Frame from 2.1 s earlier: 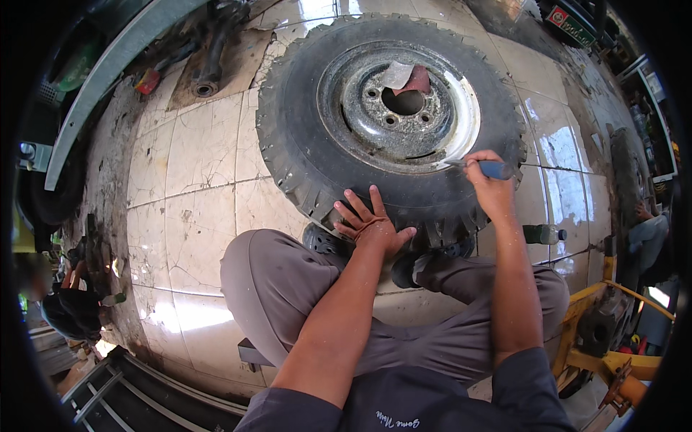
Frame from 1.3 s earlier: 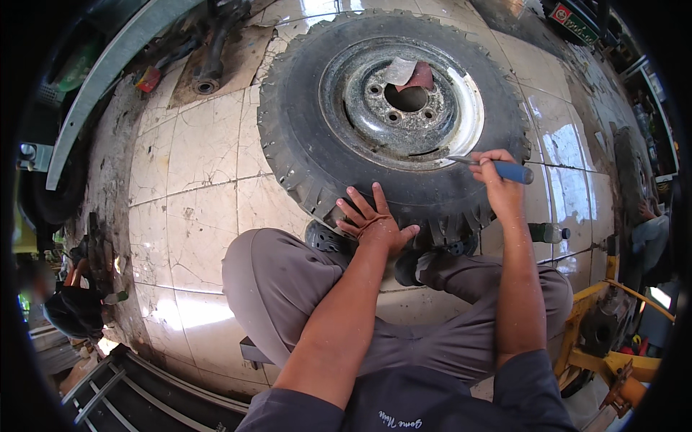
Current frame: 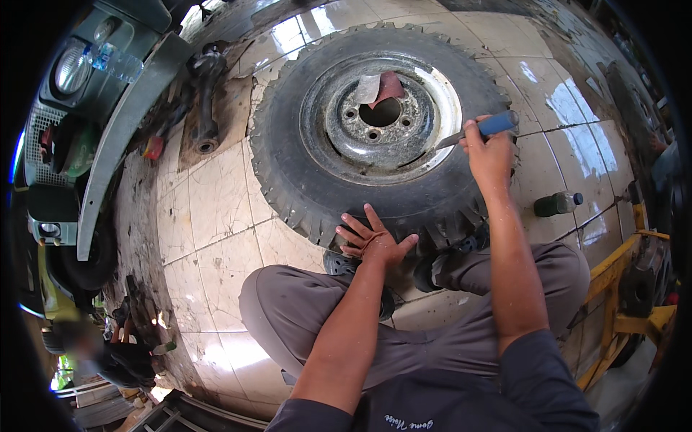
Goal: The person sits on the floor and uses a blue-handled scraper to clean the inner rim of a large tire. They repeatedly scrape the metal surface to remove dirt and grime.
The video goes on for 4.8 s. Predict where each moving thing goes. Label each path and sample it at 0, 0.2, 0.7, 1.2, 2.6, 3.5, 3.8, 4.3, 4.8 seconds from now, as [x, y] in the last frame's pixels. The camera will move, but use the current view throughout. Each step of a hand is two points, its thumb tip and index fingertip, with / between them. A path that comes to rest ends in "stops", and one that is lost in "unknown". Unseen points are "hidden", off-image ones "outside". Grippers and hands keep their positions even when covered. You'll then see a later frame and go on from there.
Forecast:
blue-handled metal scraper: [477, 131] [464, 140] [460, 138] [468, 141] [464, 145] [451, 147] [457, 143] [454, 147] [446, 139]
right hand: [465, 126]/[472, 125] [458, 133]/[465, 132] [453, 136]/[461, 135] [459, 135]/[462, 137] [455, 140]/[458, 143] [446, 139]/[451, 140] [446, 141]/[451, 142] [447, 139]/[450, 141] [435, 135]/[442, 136]

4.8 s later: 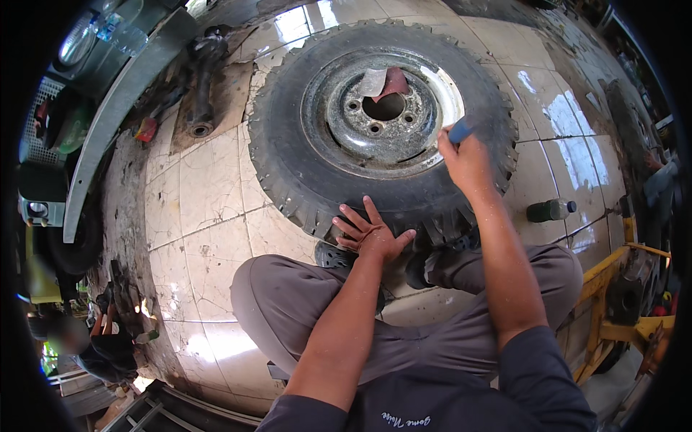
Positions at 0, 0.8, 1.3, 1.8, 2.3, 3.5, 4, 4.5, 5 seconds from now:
blue-handled metal scraper: [450, 138] [460, 157] [456, 123] [440, 123] [442, 106] [454, 114] [453, 151] [468, 147] [455, 150]
right hand: [440, 133]/[445, 135] [452, 149]/[452, 150] [444, 122]/[446, 126] [431, 117]/[436, 125] [427, 108]/[436, 115] [436, 113]/[442, 121] [443, 146]/[445, 148] stops

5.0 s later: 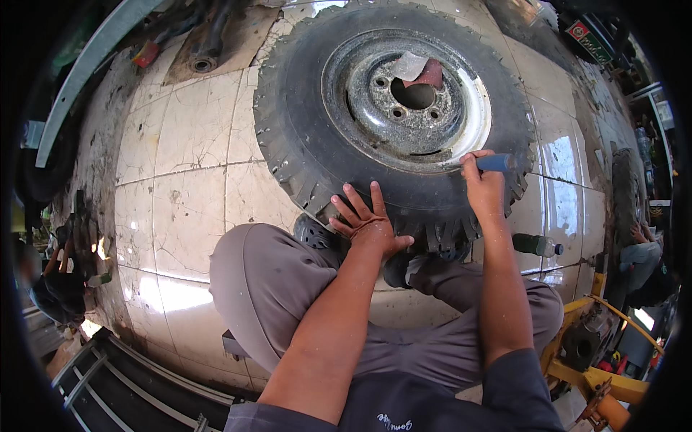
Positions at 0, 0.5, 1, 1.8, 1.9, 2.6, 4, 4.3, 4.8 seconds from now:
blue-handled metal scraper: [478, 163] [492, 159] [480, 162] [507, 162] [502, 165] [502, 176] [485, 167] [502, 164] [497, 174]
right hand: [470, 156]/[472, 156] [477, 150]/[477, 153] [473, 151]/[475, 157] [491, 153]/[486, 155] [491, 151]/[486, 152] [496, 163]/[489, 159] [474, 158]/[474, 160] [490, 153]/[491, 150] [486, 164]/[483, 159]

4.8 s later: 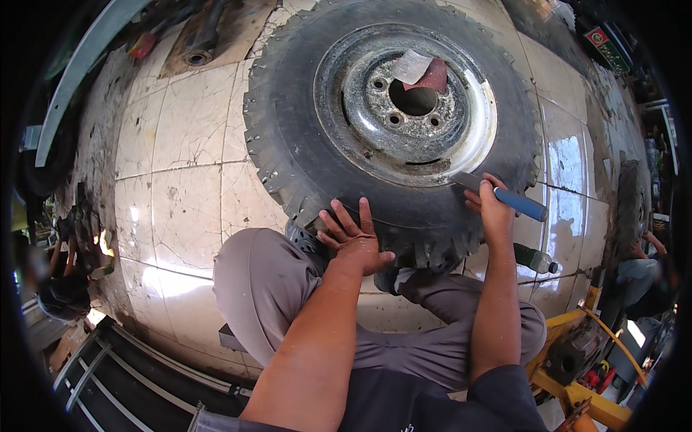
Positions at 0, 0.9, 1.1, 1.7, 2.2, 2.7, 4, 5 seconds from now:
blue-handled metal scraper: [496, 192] [501, 203] [501, 203] [489, 206] [492, 207] [494, 208] [515, 165] [507, 157]
right hand: [486, 181]/[484, 174] [487, 188]/[483, 177] [491, 186]/[486, 176] [480, 190]/[475, 179] [482, 190]/[477, 179] [481, 192]/[477, 178] [500, 158]/[508, 153] [489, 155]/[497, 155]

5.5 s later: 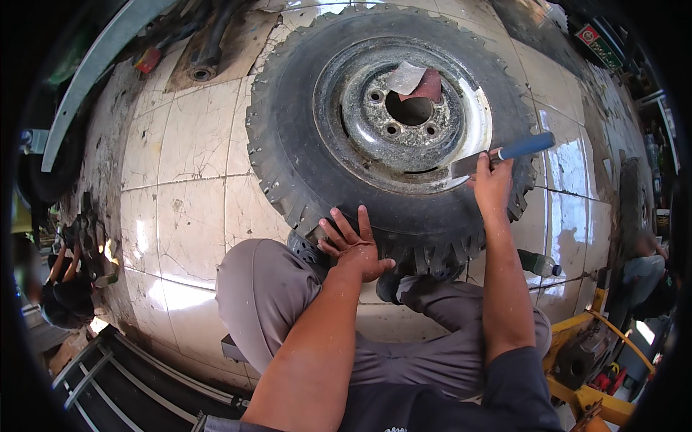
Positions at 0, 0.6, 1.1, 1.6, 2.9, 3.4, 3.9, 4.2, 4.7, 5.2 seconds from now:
blue-handled metal scraper: [501, 154] [501, 157] [493, 168] [504, 158] [493, 170] [514, 163] [485, 168] stops
right hand: [480, 156]/[488, 156] [484, 155]/[491, 156] [484, 160]/[492, 161] [483, 152]/[489, 151] [480, 163]/[480, 159] [491, 157]/[491, 154] [473, 160]/[472, 157] stops

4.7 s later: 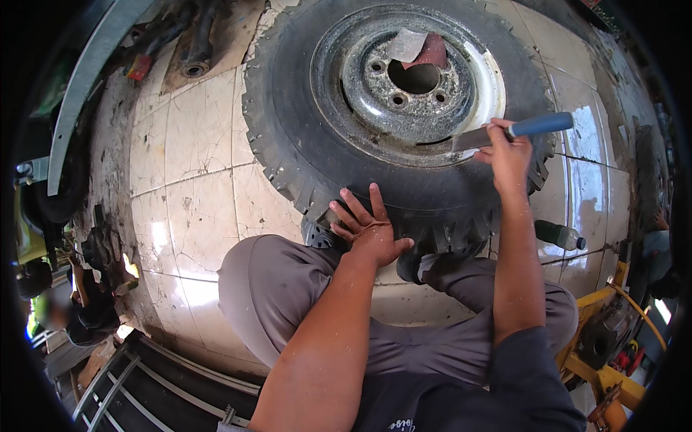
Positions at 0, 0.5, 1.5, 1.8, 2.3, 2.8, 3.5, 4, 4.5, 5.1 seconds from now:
blue-handled metal scraper: [510, 131] [506, 134] [505, 138] [511, 142] [495, 141] [488, 142] [496, 150] [496, 145] [509, 140] [497, 179]
right hand: [491, 125]/[490, 122] [488, 130]/[487, 126] [489, 131]/[488, 126] [497, 133]/[496, 128] [477, 135]/[476, 130] [470, 137]/[469, 132] [483, 143]/[482, 136] [484, 138]/[484, 132] [492, 132]/[494, 127] [479, 168]/[479, 165]

